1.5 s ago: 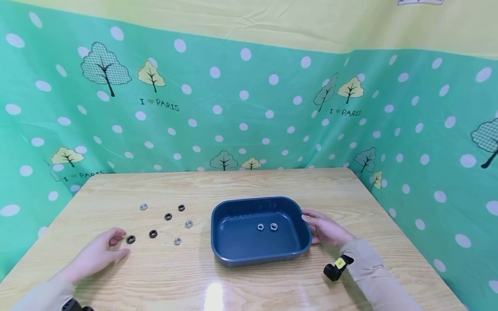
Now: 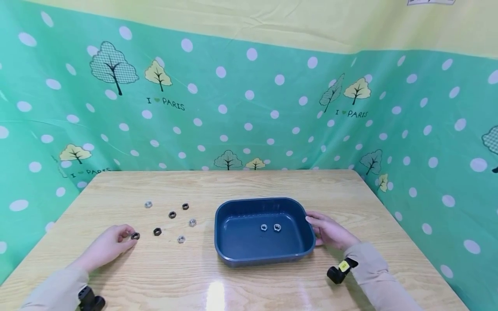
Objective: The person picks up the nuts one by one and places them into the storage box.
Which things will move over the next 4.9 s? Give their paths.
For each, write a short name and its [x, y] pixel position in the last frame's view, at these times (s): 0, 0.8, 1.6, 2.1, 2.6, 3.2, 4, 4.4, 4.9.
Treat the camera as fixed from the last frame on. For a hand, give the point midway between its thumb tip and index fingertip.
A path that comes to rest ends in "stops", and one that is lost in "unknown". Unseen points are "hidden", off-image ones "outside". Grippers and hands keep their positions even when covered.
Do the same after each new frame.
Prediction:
black hex nut: [135, 236] [135, 236] [135, 237] [134, 235] [134, 232] [133, 230] [135, 227] [140, 224] [146, 221]
left hand: [130, 240] [130, 241] [130, 241] [129, 240] [129, 238] [128, 234] [130, 231] [135, 228] [142, 225]

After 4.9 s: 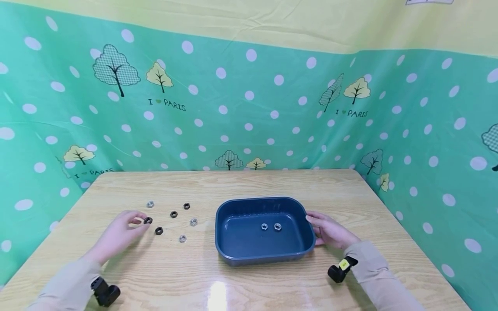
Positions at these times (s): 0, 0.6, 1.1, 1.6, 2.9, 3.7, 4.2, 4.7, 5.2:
black hex nut: [148, 220] [164, 217] [183, 212] [200, 205] [249, 182] [263, 189] [276, 196] [286, 217] [284, 237]
left hand: [143, 224] [160, 221] [179, 216] [195, 208] [248, 185] [262, 192] [274, 200] [284, 221] [282, 240]

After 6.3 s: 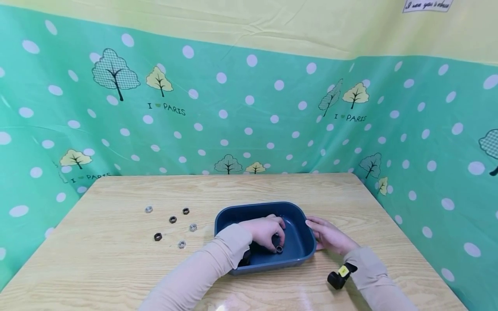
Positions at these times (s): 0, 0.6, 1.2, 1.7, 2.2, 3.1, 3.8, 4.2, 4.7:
left hand: [275, 253] [282, 249] [281, 230] [279, 220] [273, 213] [253, 221] [233, 236] [224, 242] [210, 245]

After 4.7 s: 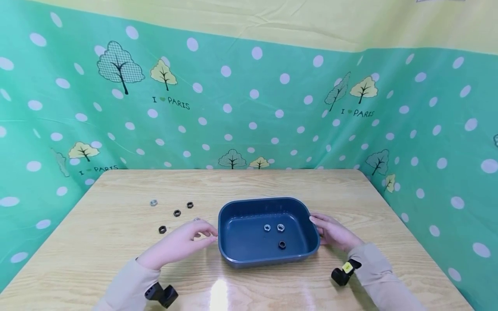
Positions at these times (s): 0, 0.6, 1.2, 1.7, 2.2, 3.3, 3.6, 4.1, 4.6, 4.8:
left hand: [213, 239] [199, 238] [163, 230] [149, 230] [153, 231] [160, 233] stops

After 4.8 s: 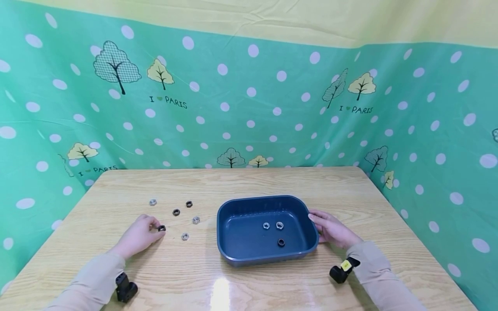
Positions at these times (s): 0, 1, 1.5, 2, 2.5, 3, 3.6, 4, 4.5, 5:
black hex nut: [162, 228] [161, 228] [161, 228] [159, 225] [158, 223] [154, 220] [154, 218] [153, 218] [149, 217] [149, 213]
left hand: [156, 233] [155, 234] [155, 233] [153, 230] [152, 227] [149, 224] [149, 221] [148, 221] [145, 221] [145, 216]

